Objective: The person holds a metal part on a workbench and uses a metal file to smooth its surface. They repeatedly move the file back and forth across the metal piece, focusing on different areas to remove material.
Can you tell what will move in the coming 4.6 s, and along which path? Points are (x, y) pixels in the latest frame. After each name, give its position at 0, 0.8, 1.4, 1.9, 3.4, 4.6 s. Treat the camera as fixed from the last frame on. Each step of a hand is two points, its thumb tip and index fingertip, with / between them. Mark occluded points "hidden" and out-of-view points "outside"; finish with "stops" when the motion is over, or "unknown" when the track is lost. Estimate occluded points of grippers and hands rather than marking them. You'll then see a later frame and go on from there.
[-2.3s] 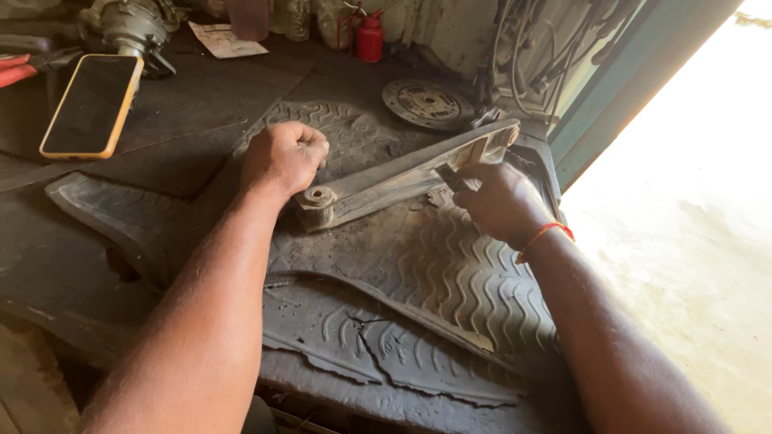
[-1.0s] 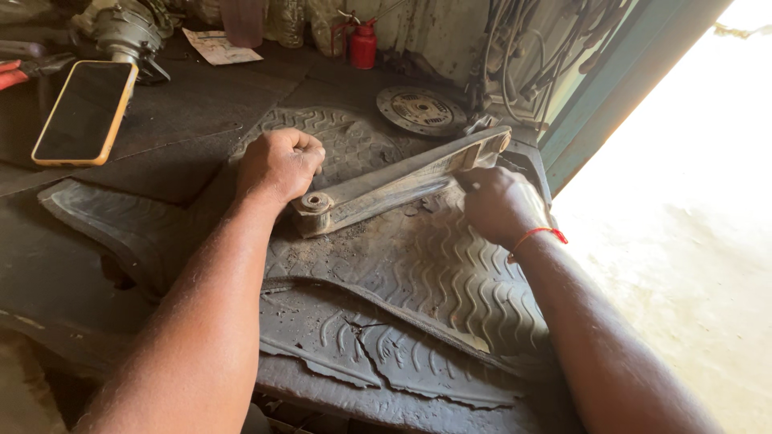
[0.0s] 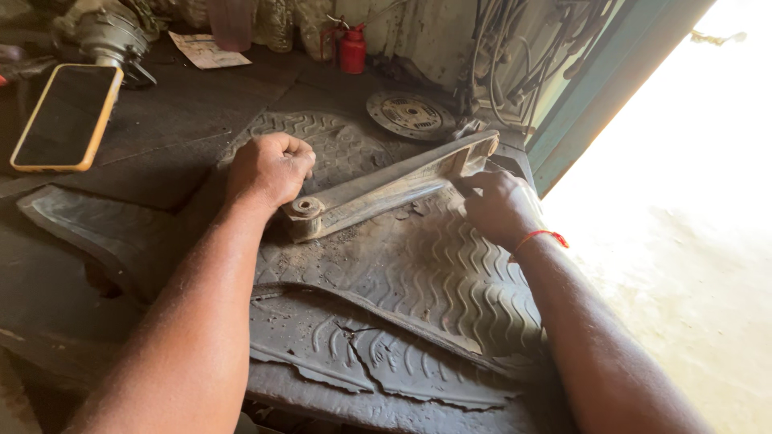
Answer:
flat dark metal file blade: (464, 188) (422, 199) (396, 209) (417, 197) (441, 191) (402, 199)
right hand: (472, 200)/(451, 181) (434, 208)/(416, 194) (408, 222)/(395, 206) (429, 205)/(411, 189) (448, 202)/(447, 181) (411, 205)/(403, 200)

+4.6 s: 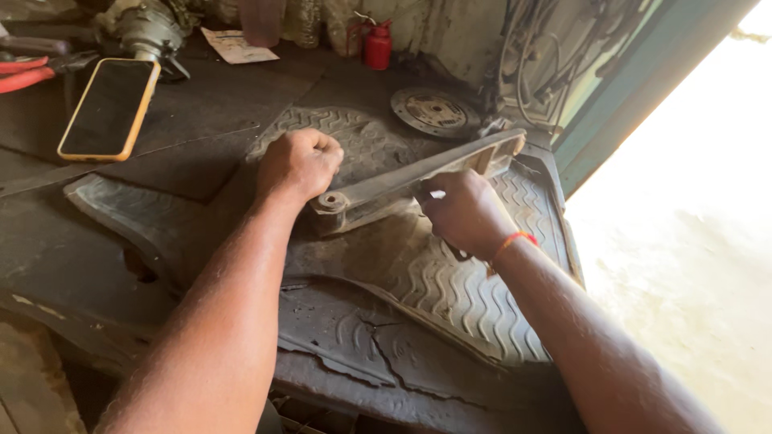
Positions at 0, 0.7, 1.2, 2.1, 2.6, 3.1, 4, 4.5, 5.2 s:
flat dark metal file blade: (425, 198) (433, 194) (408, 204) (399, 219) (497, 179) (518, 136) (526, 164) (524, 163) (520, 161)
right hand: (434, 205)/(426, 200) (431, 194)/(427, 192) (407, 208)/(402, 197) (413, 236)/(403, 220) (500, 168)/(483, 158) (499, 142)/(497, 155) (503, 153)/(502, 151) (505, 157)/(500, 156) (490, 153)/(487, 159)

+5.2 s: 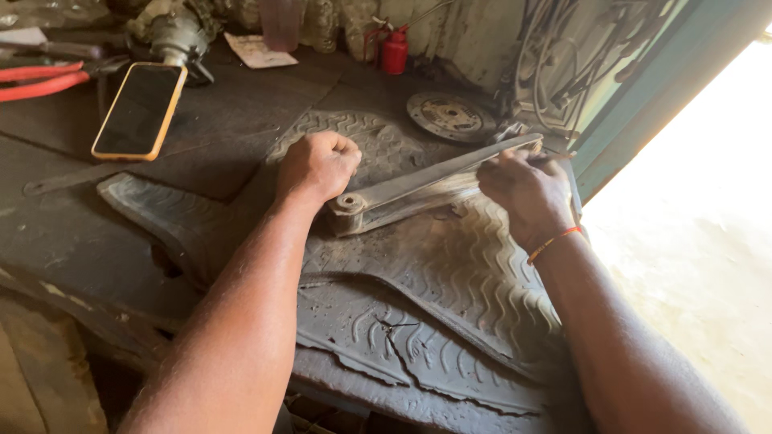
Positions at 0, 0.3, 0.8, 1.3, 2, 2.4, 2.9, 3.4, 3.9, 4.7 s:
flat dark metal file blade: (531, 162) (503, 166) (493, 167) (521, 164) (514, 172) (487, 183) (467, 184) (532, 126) (535, 167) (525, 180)
right hand: (500, 154)/(498, 160) (474, 161)/(483, 164) (465, 166)/(472, 168) (495, 158)/(496, 162) (480, 175)/(489, 176) (458, 190)/(467, 185) (445, 192)/(446, 187) (520, 149)/(522, 152) (543, 158)/(526, 137) (511, 165)/(503, 171)

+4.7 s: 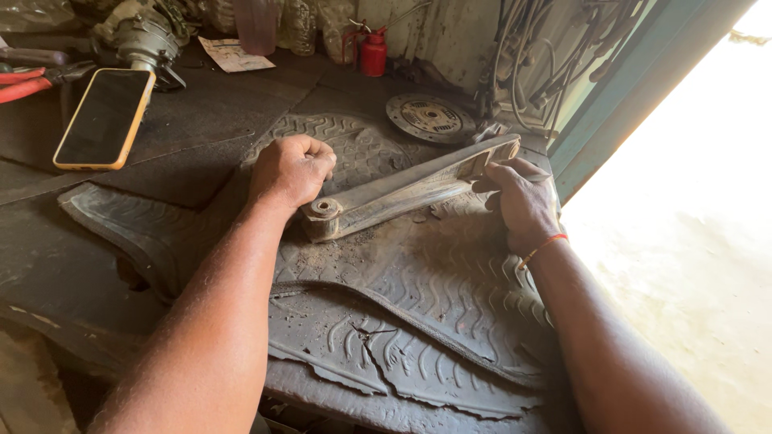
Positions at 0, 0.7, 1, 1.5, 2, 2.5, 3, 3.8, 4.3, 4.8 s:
flat dark metal file blade: (507, 180) (480, 180) (493, 177) (465, 181) (457, 179) (474, 179) (480, 181) (471, 178) (447, 183) (487, 173)
right hand: (492, 165)/(484, 172) (476, 176)/(460, 180) (480, 176)/(465, 180) (457, 176)/(446, 183) (452, 170)/(442, 178) (471, 165)/(459, 174) (468, 170)/(457, 177) (461, 169)/(450, 180) (428, 180)/(409, 189) (481, 166)/(478, 162)

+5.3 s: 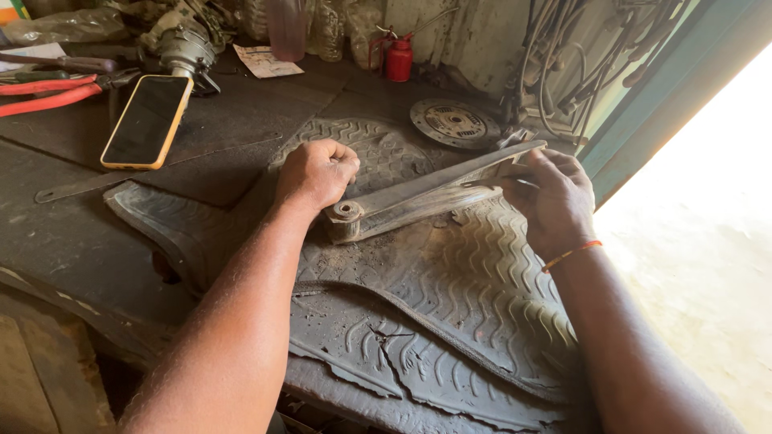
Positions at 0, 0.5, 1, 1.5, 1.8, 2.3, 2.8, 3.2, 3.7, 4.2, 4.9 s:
cast metal bracket arm: (434, 190) (434, 192) (433, 192) (431, 191) (432, 191) (435, 190) (434, 188) (435, 190) (436, 189) (445, 197) (433, 174)
flat dark metal file blade: (507, 178) (519, 178) (504, 176) (488, 184) (490, 180) (480, 185) (459, 189) (472, 186) (486, 182) (485, 186) (465, 177)
left hand: (353, 162)/(354, 166) (353, 162)/(353, 167) (353, 163)/(353, 167) (349, 164)/(351, 168) (350, 161)/(352, 165) (352, 162)/(353, 165) (354, 160)/(353, 164) (354, 161)/(355, 165) (355, 161)/(356, 165) (411, 198)/(398, 178) (393, 176)/(387, 176)
right hand: (534, 154)/(532, 154) (541, 157)/(581, 157) (516, 163)/(535, 161) (502, 170)/(518, 170) (504, 165)/(514, 172) (497, 172)/(505, 173) (479, 176)/(492, 177) (486, 174)/(505, 171) (500, 169)/(520, 166) (504, 166)/(522, 165) (482, 162)/(505, 152)

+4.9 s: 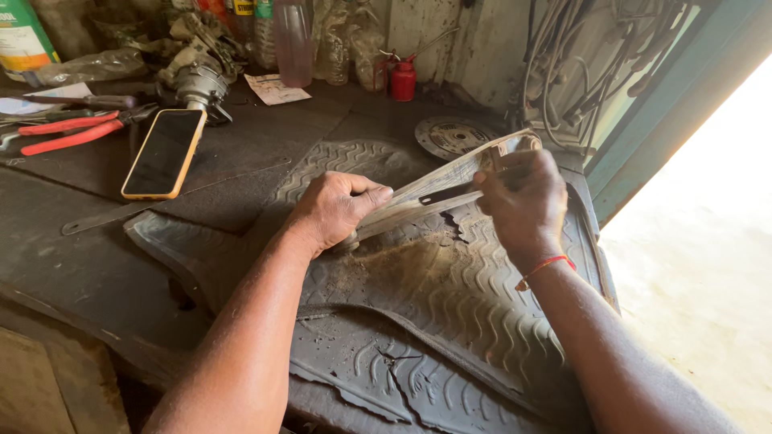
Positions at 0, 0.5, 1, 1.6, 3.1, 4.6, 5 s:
flat dark metal file blade: (467, 189) (459, 191) (405, 205) (443, 192) (417, 204) (425, 199) (408, 203)
right hand: (483, 173)/(506, 163) (461, 189)/(480, 172) (423, 205)/(444, 193) (459, 193)/(480, 183) (427, 207)/(449, 197) (440, 198)/(456, 192) (422, 203)/(443, 195)

